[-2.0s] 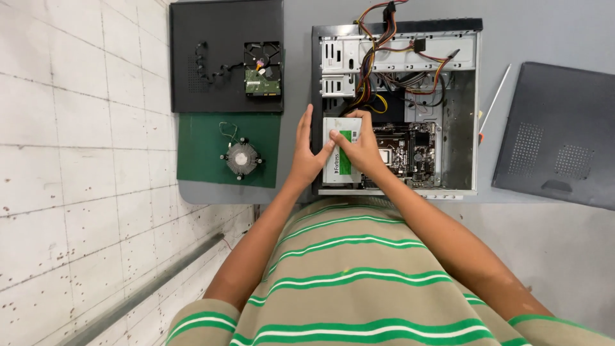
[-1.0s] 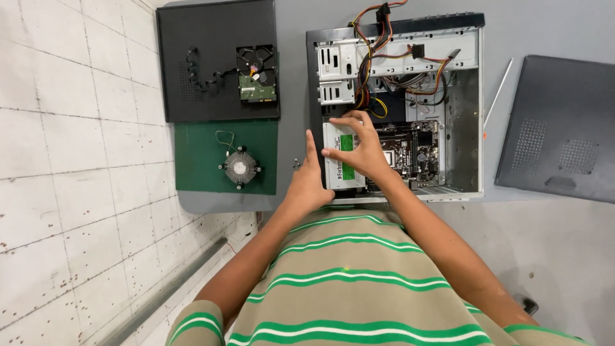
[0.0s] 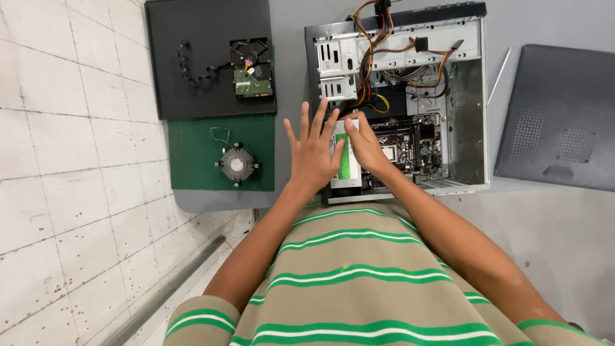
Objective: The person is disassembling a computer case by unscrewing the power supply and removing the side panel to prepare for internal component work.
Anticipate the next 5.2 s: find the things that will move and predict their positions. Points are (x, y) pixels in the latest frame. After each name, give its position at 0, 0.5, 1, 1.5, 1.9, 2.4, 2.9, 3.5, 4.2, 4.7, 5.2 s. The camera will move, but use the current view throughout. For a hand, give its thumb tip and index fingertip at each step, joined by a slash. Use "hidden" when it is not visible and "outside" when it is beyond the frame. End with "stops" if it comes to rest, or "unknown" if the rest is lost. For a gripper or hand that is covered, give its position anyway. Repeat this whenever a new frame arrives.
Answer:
silver power supply with green label: (344, 154) (347, 161) (345, 163) (348, 161) (345, 162) (345, 162) (345, 162) (345, 162) (348, 167) (351, 162) (343, 159)
small metal screw: hidden hidden hidden hidden hidden (293, 159) (296, 161) (347, 240) (359, 213) (369, 211) hidden
left hand: (341, 140)/(338, 110) (349, 147)/(340, 130) (348, 147)/(335, 138) (346, 142)/(338, 139) (254, 154)/(255, 146) (284, 160)/(282, 157) (296, 167)/(295, 165) (345, 246)/(349, 245) (368, 154)/(347, 139) (374, 145)/(350, 135) (358, 130)/(352, 133)
right hand: (347, 120)/(341, 118) (354, 126)/(346, 126) (349, 128)/(341, 131) (350, 136)/(350, 122) (429, 210)/(426, 202) (393, 247)/(389, 245) (358, 238)/(354, 237) (349, 246)/(346, 238) (362, 222)/(358, 216) (372, 218)/(370, 212) (422, 163)/(423, 169)

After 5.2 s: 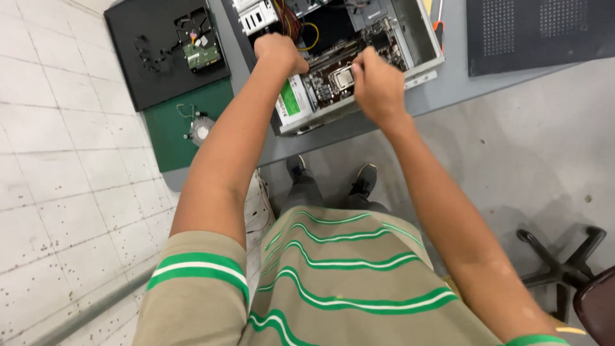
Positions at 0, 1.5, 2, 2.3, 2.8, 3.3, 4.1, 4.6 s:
open computer case: (338, 37) (331, 22) (333, 51) stops
small metal screw: hidden hidden (336, 72) (340, 72) (322, 136) (315, 130) stops
left hand: (299, 60)/(288, 62) (312, 73)/(288, 60) (302, 74)/(295, 69) (303, 80)/(295, 76) stops
right hand: (354, 62)/(358, 68) (349, 62)/(352, 72) (337, 73)/(339, 73) (340, 73)/(341, 74) (322, 139)/(324, 135) (315, 135)/(316, 130) (313, 132)/(310, 131) (312, 131)/(309, 131)

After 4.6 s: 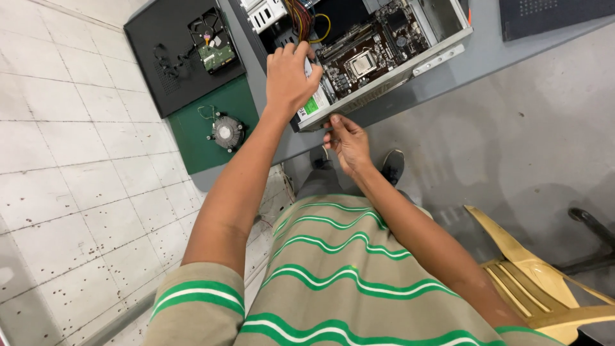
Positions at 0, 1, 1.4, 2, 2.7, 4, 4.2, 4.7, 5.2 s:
silver power supply with green label: (307, 90) (306, 90) (304, 91) (305, 90) (305, 91) (290, 74) stops
long screwdriver with orange and black handle: outside outside outside outside outside outside outside outside (595, 29)
left hand: (314, 64)/(309, 61) (311, 61)/(307, 60) (310, 61)/(308, 59) (310, 60)/(306, 58) (309, 60)/(305, 58) (325, 114)/(333, 106) stops
right hand: (332, 117)/(329, 118) (332, 116)/(332, 116) (329, 118)/(328, 118) (330, 117)/(325, 122) (331, 114)/(327, 118) (328, 116)/(330, 119) (346, 128)/(350, 135) outside (545, 75)/(563, 53)

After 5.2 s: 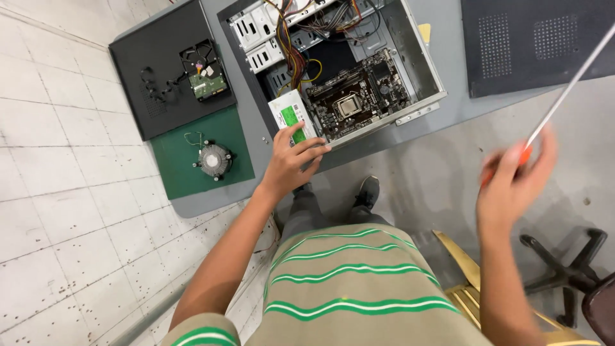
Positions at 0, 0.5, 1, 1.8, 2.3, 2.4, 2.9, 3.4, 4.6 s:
long screwdriver with orange and black handle: (550, 115) (364, 211) (359, 214) (355, 212) (355, 208) (354, 209) (354, 211) stops
left hand: (321, 155)/(328, 150) (319, 153)/(331, 142) (318, 154)/(328, 142) (319, 155)/(331, 142) (317, 156)/(331, 141) (316, 158)/(330, 139) (310, 94)/(290, 108) (308, 91)/(289, 110) (312, 93)/(291, 114)
right hand: (513, 147)/(526, 130) (376, 244)/(375, 223) (373, 246)/(372, 225) (369, 247)/(371, 228) (369, 245)/(373, 231) (366, 247)/(373, 232) (368, 250)/(375, 238) (361, 247)/(372, 243) (370, 242)/(359, 249)

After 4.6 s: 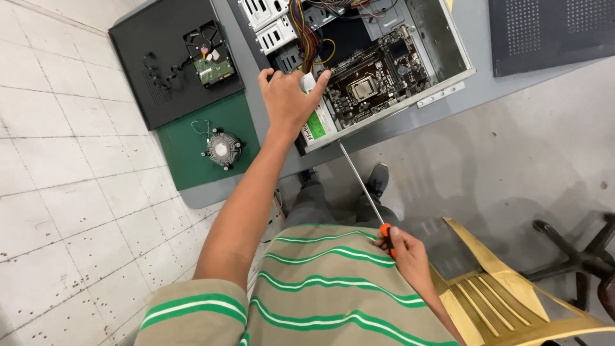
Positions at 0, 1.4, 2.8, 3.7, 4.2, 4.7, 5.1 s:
long screwdriver with orange and black handle: (370, 200) (379, 193) (378, 205) (377, 196) (455, 222) (430, 186) (366, 190)
small metal screw: (275, 126) (275, 126) (275, 126) (275, 126) (275, 126) (273, 127) (288, 165)
left hand: (328, 73)/(304, 97) (325, 75)/(303, 90) (318, 78)/(302, 97) (316, 76)/(302, 95) (246, 124)/(246, 119) (267, 129)/(274, 128) (287, 167)/(293, 164)
right hand: (390, 230)/(377, 237) (408, 225)/(395, 230) (398, 229)/(389, 246) (394, 226)/(390, 241) (435, 255)/(429, 244) (412, 229)/(409, 217) (385, 223)/(385, 205)

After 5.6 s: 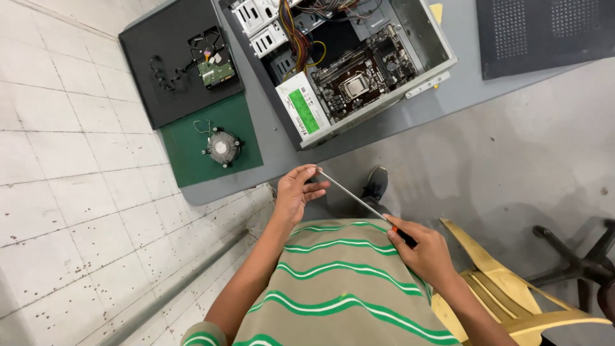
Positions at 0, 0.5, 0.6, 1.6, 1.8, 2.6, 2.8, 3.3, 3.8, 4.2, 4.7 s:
long screwdriver with orange and black handle: (369, 208) (353, 193) (351, 193) (360, 201) (363, 202) (350, 192) (349, 192) (349, 195) (343, 200) stops
small metal screw: (318, 169) (307, 152) (306, 151) (316, 164) (318, 167) (309, 150) stops
left hand: (312, 168)/(315, 168) (306, 153)/(310, 151) (305, 153)/(309, 152) (315, 161)/(312, 161) (318, 164)/(316, 164) (306, 152)/(307, 150) (306, 152)/(307, 151) (318, 91)/(308, 73) (323, 88)/(306, 77) stops
right hand: (389, 235)/(386, 217) (372, 221)/(370, 205) (368, 221)/(367, 205) (381, 227)/(378, 213) (386, 227)/(381, 213) (365, 220)/(363, 206) (363, 221)/(362, 206) (363, 224)/(362, 208) (355, 229)/(357, 210) stops

